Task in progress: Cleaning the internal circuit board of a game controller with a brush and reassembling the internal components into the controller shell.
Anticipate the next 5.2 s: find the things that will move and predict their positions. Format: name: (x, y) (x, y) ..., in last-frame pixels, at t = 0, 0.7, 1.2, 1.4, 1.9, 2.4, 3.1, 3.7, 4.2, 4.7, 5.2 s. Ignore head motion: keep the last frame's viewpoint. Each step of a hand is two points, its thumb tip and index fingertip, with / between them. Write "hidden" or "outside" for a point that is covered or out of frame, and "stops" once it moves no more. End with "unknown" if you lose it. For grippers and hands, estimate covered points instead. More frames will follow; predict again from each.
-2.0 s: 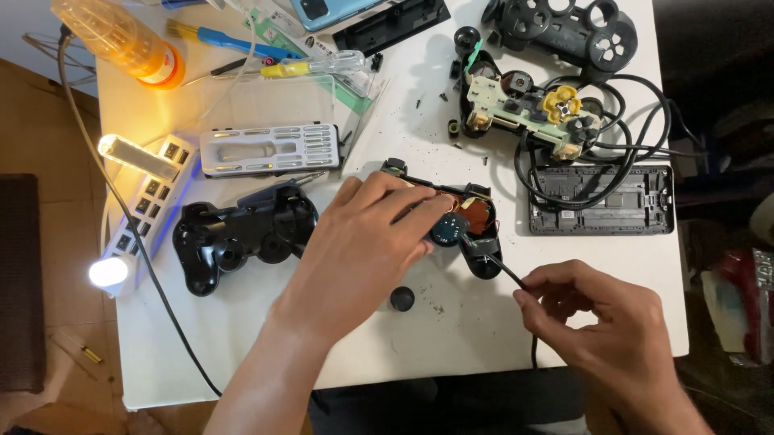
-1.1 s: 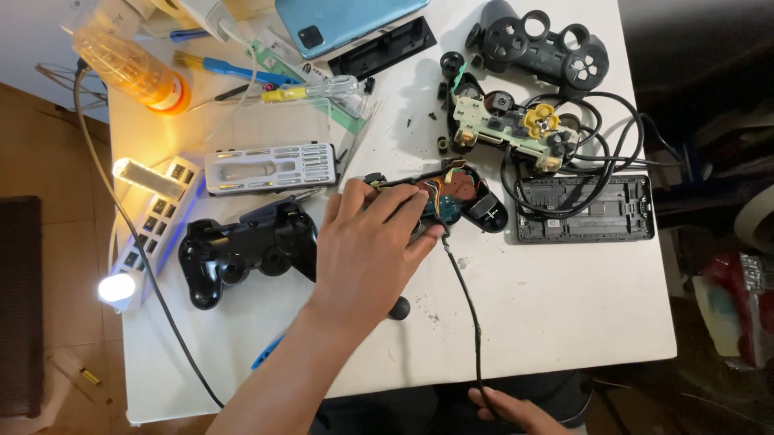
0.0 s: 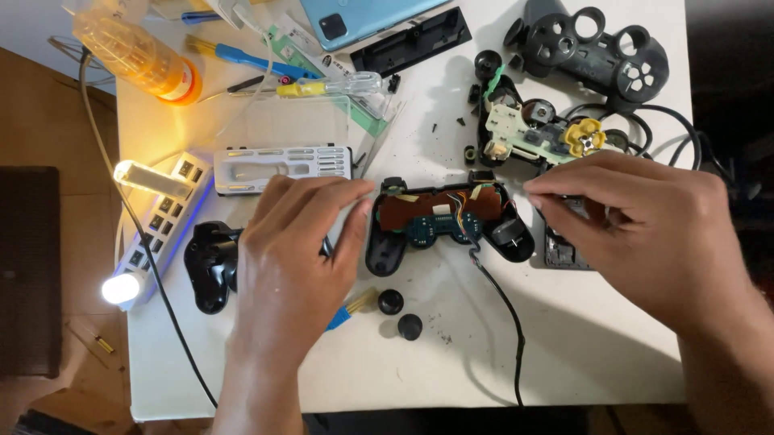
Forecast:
open black game controller with brown circuit board and cable: (441, 217) (441, 207) (447, 210) (451, 210) (453, 219) (453, 223) (451, 231) (450, 230) (453, 238) (452, 241) (449, 243)
left hand: (365, 200)/(370, 185) (385, 194)/(400, 176) (396, 208)/(407, 195) (398, 207)/(410, 199) (406, 219)/(417, 202) (391, 206)/(402, 201) (401, 219)/(404, 210) (400, 215)/(407, 211) (397, 217)/(402, 220) (391, 224)/(396, 230) (389, 226)/(392, 232)
right hand: (541, 201)/(535, 187) (508, 190)/(497, 184) (514, 187)/(498, 178) (513, 196)/(503, 190) (522, 214)/(509, 201) (521, 218)/(509, 204) (521, 226)/(507, 216) (509, 208)/(505, 215) (506, 219)/(507, 217) stops

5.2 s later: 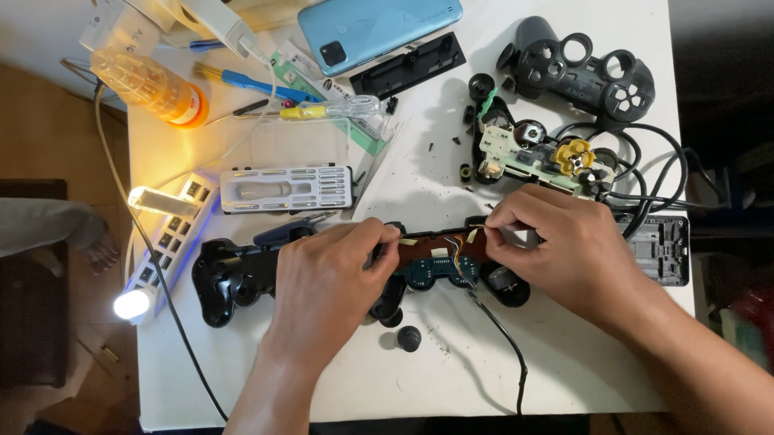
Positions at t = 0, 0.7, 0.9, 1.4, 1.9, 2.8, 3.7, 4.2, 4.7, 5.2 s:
left hand: (383, 239)/(385, 246) (381, 246)/(375, 257) (383, 242)/(384, 247) (391, 243)/(390, 245) (392, 236)/(391, 234) (389, 230)/(391, 232) (394, 234)/(389, 239) stops
right hand: (492, 232)/(497, 234) (491, 228)/(487, 231) (492, 230)/(488, 228) (490, 230)/(486, 228) (494, 227)/(488, 228) (494, 227)/(488, 226) (494, 233)/(488, 227) (498, 235)/(492, 228) (494, 236)/(482, 220) (491, 234)/(486, 223)

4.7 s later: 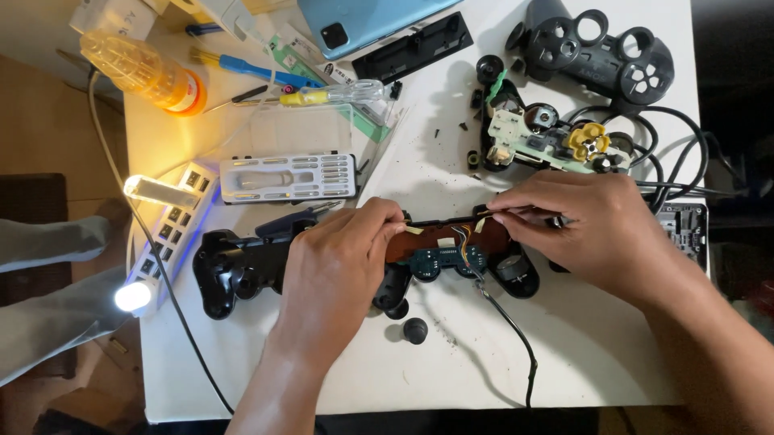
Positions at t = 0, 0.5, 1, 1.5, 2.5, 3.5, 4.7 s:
open black game controller with brown circuit board and cable: (446, 245) (445, 246) (445, 245) (446, 246) (421, 250) (423, 255) (434, 264)
left hand: (399, 223)/(394, 229) (393, 224)/(393, 229) (390, 220)/(392, 225) (394, 222)/(396, 222) (403, 298)/(378, 287) (406, 305)/(382, 280) (369, 266)/(382, 261)
right hand: (503, 224)/(491, 208) (500, 223)/(495, 211) (501, 222)/(496, 210) (503, 218)/(496, 212) (396, 222)/(396, 217) (398, 226)/(392, 217) (395, 252)/(388, 254)

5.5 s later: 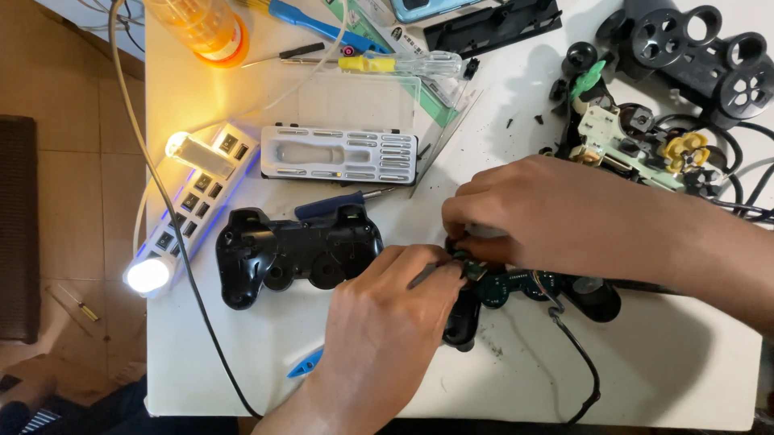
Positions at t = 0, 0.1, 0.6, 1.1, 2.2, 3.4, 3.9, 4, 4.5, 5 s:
open black game controller with brown circuit board and cable: (514, 273) (514, 272) (515, 270) (516, 272) (518, 269) (536, 263) stops
left hand: (441, 275)/(449, 283) (443, 274)/(451, 280) (449, 274)/(453, 275) (437, 271)/(442, 294) (447, 269)/(454, 280) (464, 244)/(481, 238) (474, 246)/(482, 236) (472, 245)/(482, 236) (484, 238)/(483, 232) (480, 240)/(489, 236)
right hand: (464, 250)/(466, 250) (467, 245)/(470, 248) (465, 231)/(471, 234) (462, 242)/(520, 256) (558, 245)/(557, 246) (538, 248)/(535, 238) (535, 249)/(528, 242) (533, 250)/(526, 243) (531, 247)/(524, 238) (529, 245)/(520, 236)

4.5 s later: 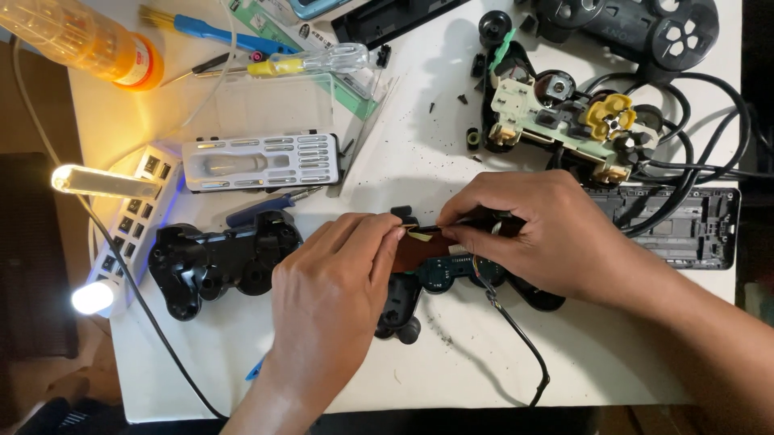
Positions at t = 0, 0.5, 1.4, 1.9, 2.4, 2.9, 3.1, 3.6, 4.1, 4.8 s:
small yellow-green bushing: hidden hidden hidden hidden hidden (482, 203) (520, 188) (485, 191) (453, 193) (453, 193)
left hand: (395, 231)/(395, 225) (394, 233)/(400, 229) (405, 243)/(423, 223) (412, 240)/(419, 223) (396, 248)/(413, 218) (401, 244)/(422, 227) (405, 244)/(425, 221) (401, 237)/(412, 219) (386, 234)/(404, 221) (397, 233)/(407, 215)
right hand: (448, 235)/(441, 227) (448, 233)/(438, 225) (443, 244)/(425, 238) (440, 240)/(420, 224) (443, 241)/(413, 227) (495, 212)/(484, 198) (527, 189)/(516, 175) (490, 220)/(476, 213) (460, 251)/(450, 238) (460, 251)/(447, 240)

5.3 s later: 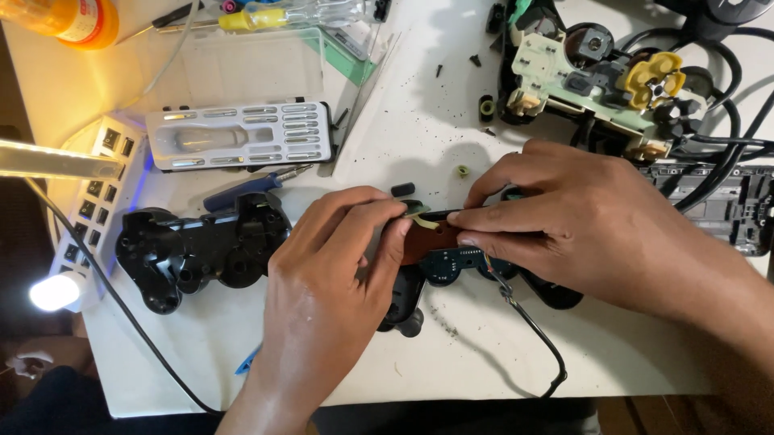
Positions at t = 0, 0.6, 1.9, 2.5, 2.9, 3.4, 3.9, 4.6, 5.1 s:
left hand: (400, 220)/(399, 209) (429, 227)/(416, 222) (391, 212)/(415, 210) (382, 215)/(413, 212) (403, 217)/(414, 206) (380, 218)/(410, 208) (396, 215)/(415, 201) (391, 221)/(411, 204) (405, 227)/(409, 231)
right hand: (474, 240)/(458, 232) (465, 242)/(452, 228) (475, 239)/(456, 226) (472, 243)/(451, 226) (473, 242)/(453, 227) (471, 244)/(457, 235) (469, 245)/(457, 233) (579, 227)/(567, 178) (514, 244)/(511, 219)

